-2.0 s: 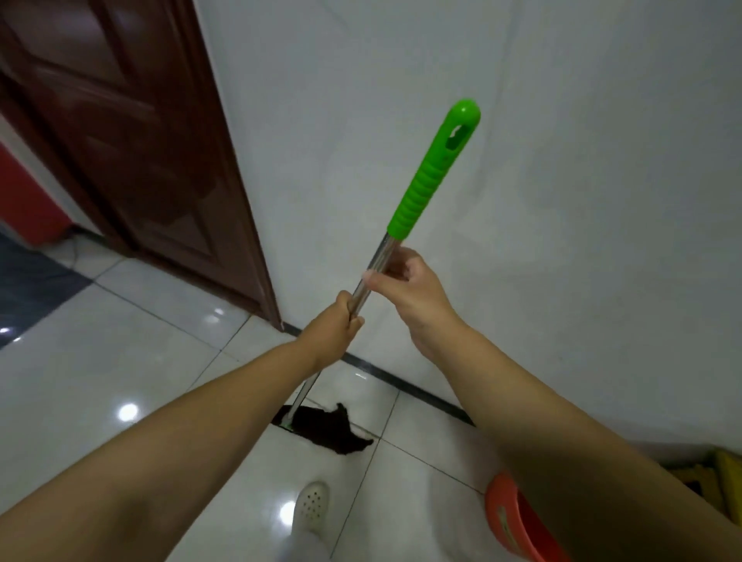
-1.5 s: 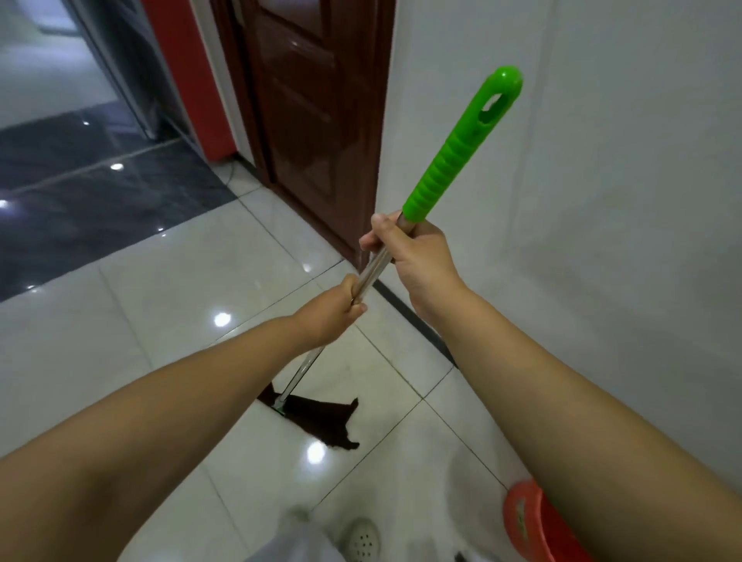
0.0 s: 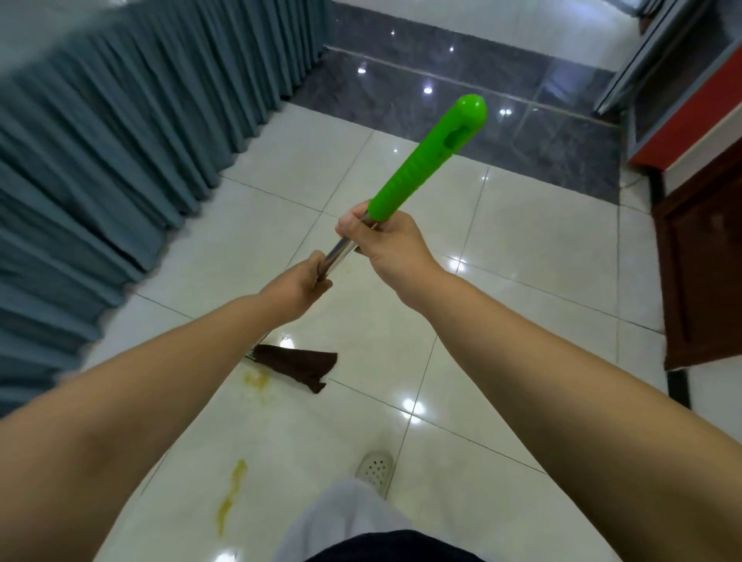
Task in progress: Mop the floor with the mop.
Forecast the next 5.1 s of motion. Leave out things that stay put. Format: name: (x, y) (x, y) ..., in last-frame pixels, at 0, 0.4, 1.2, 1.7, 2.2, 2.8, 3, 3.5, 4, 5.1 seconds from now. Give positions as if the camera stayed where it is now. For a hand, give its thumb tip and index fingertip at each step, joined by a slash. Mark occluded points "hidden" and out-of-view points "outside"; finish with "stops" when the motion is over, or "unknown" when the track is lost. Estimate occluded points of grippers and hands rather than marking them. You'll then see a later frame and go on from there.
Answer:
mop with green grip and brown cloth head: (330, 262) (274, 385) outside outside outside hidden hidden hidden hidden hidden
left hand: (328, 282)/(319, 278) (275, 391)/(273, 387) outside outside outside unknown
right hand: (339, 221)/(343, 226) (274, 379)/(277, 373) outside outside outside unknown

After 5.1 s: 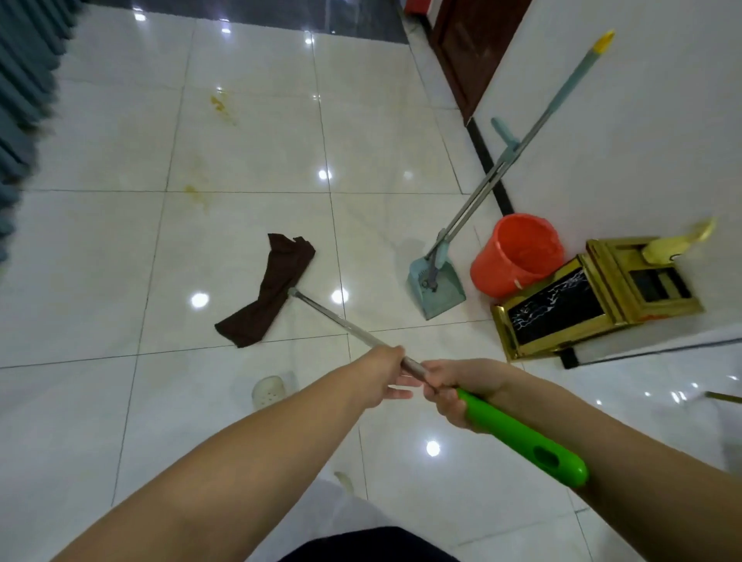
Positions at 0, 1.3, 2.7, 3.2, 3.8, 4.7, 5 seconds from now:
mop with green grip and brown cloth head: (369, 340) (335, 278) (126, 79) (96, 16) (42, 7) outside outside
left hand: (400, 350)/(413, 363) (376, 296)/(377, 297) (164, 107)/(161, 105) (126, 43)/(127, 44) (80, 39)/(77, 37) outside outside
right hand: (426, 387)/(409, 383) (397, 313)/(386, 295) (130, 91)/(127, 79) (99, 27)/(95, 9) (41, 16)/(36, 2) outside outside

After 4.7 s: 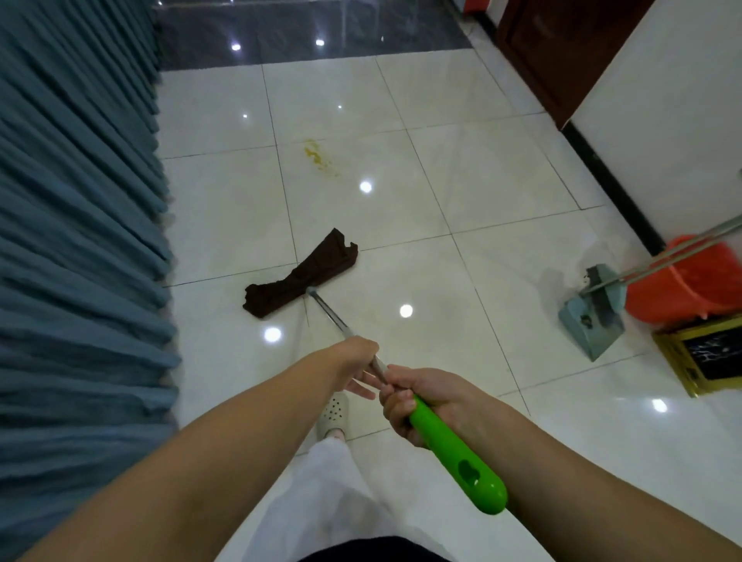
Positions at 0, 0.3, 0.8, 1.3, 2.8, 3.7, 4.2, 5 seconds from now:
mop with green grip and brown cloth head: (347, 331) (372, 416) (353, 439) (272, 301) (258, 202) (344, 132) (378, 123) (338, 27)
left hand: (375, 352)/(384, 366) (405, 422)/(413, 447) (387, 419)/(393, 430) (301, 314)/(310, 318) (304, 238)/(306, 242) (360, 164)/(365, 170) (397, 162)/(405, 160) (357, 66)/(364, 60)
right hand: (378, 378)/(378, 382) (411, 471)/(421, 496) (389, 497)/(404, 503) (282, 329)/(283, 322) (254, 195)/(260, 207) (365, 133)/(361, 125) (408, 127)/(406, 123) (358, 19)/(360, 13)

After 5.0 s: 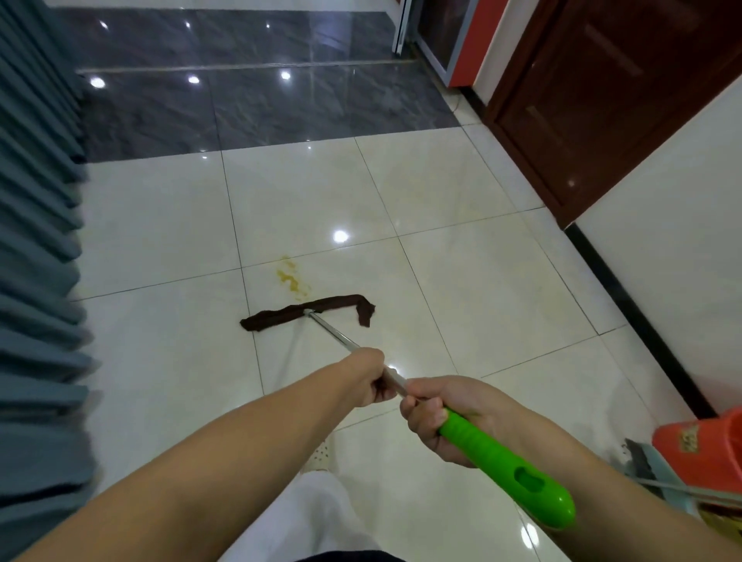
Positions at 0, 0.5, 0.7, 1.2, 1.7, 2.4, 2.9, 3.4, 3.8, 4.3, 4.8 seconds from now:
mop with green grip and brown cloth head: (351, 345) (307, 233) (299, 213) (333, 236) (448, 276) (399, 209) (339, 134) (331, 121) (377, 147) (399, 182) (421, 179)
left hand: (378, 369)/(392, 370) (326, 259)/(333, 259) (318, 236)/(324, 240) (350, 259)/(358, 264) (464, 304)/(479, 310) (412, 227)/(420, 231) (352, 150)/(357, 156) (342, 134)/(345, 146) (384, 155)/(385, 168) (400, 193)/(402, 196) (419, 192)/(428, 186)
right hand: (401, 398)/(406, 400) (332, 263)/(330, 255) (319, 240)/(318, 228) (367, 263)/(361, 254) (515, 295)/(500, 291) (443, 225)/(434, 215) (373, 141)/(365, 135) (364, 127)/(352, 121) (423, 143)/(403, 145) (448, 173)/(435, 170) (466, 166)/(469, 153)

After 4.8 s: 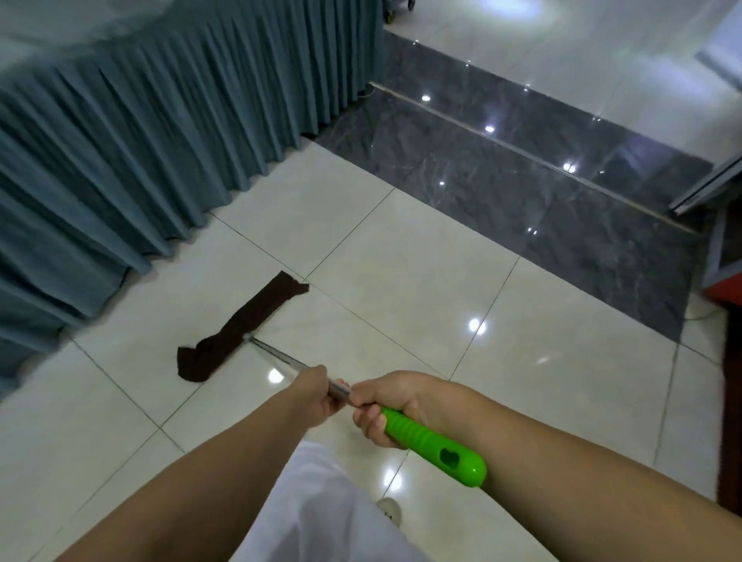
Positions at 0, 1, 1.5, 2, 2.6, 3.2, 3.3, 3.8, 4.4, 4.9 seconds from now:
mop with green grip and brown cloth head: (299, 366) (388, 405) (302, 536) outside (311, 561) (411, 423) (431, 407) (491, 387) (464, 554) outside
left hand: (327, 375)/(335, 380) (409, 413)/(411, 424) (343, 535)/(344, 553) outside outside (424, 435)/(426, 456) (442, 417)/(443, 436) (491, 398)/(488, 411) (473, 560)/outside outside
right hand: (354, 410)/(356, 402) (407, 491)/(407, 468) outside outside outside (411, 503)/(409, 486) (435, 479)/(433, 464) (504, 445)/(506, 437) outside outside

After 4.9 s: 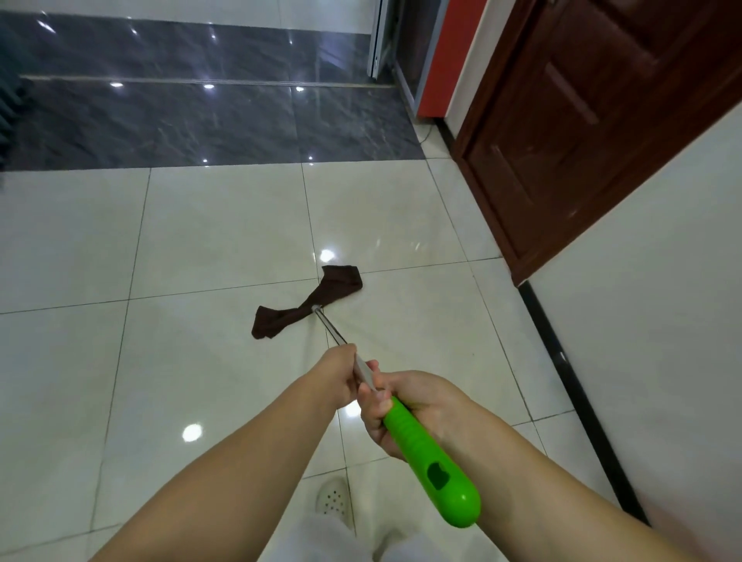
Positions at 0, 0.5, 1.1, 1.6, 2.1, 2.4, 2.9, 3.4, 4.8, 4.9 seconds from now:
mop with green grip and brown cloth head: (341, 341) (379, 452) outside outside (378, 409) (334, 318) (311, 242) (335, 178) (288, 57) (283, 53)
left hand: (358, 352)/(366, 360) (392, 453)/(401, 455) outside (447, 561)/(450, 555) (398, 410)/(401, 408) (354, 334)/(358, 333) (329, 264)/(333, 268) (349, 199)/(351, 210) (300, 80)/(306, 85) (294, 75)/(299, 81)
right hand: (359, 380)/(368, 361) (422, 538)/(426, 502) outside outside (447, 472)/(458, 482) (377, 359)/(382, 359) (341, 264)/(338, 260) (374, 182)/(374, 177) (325, 42)/(326, 37) (319, 37)/(320, 34)

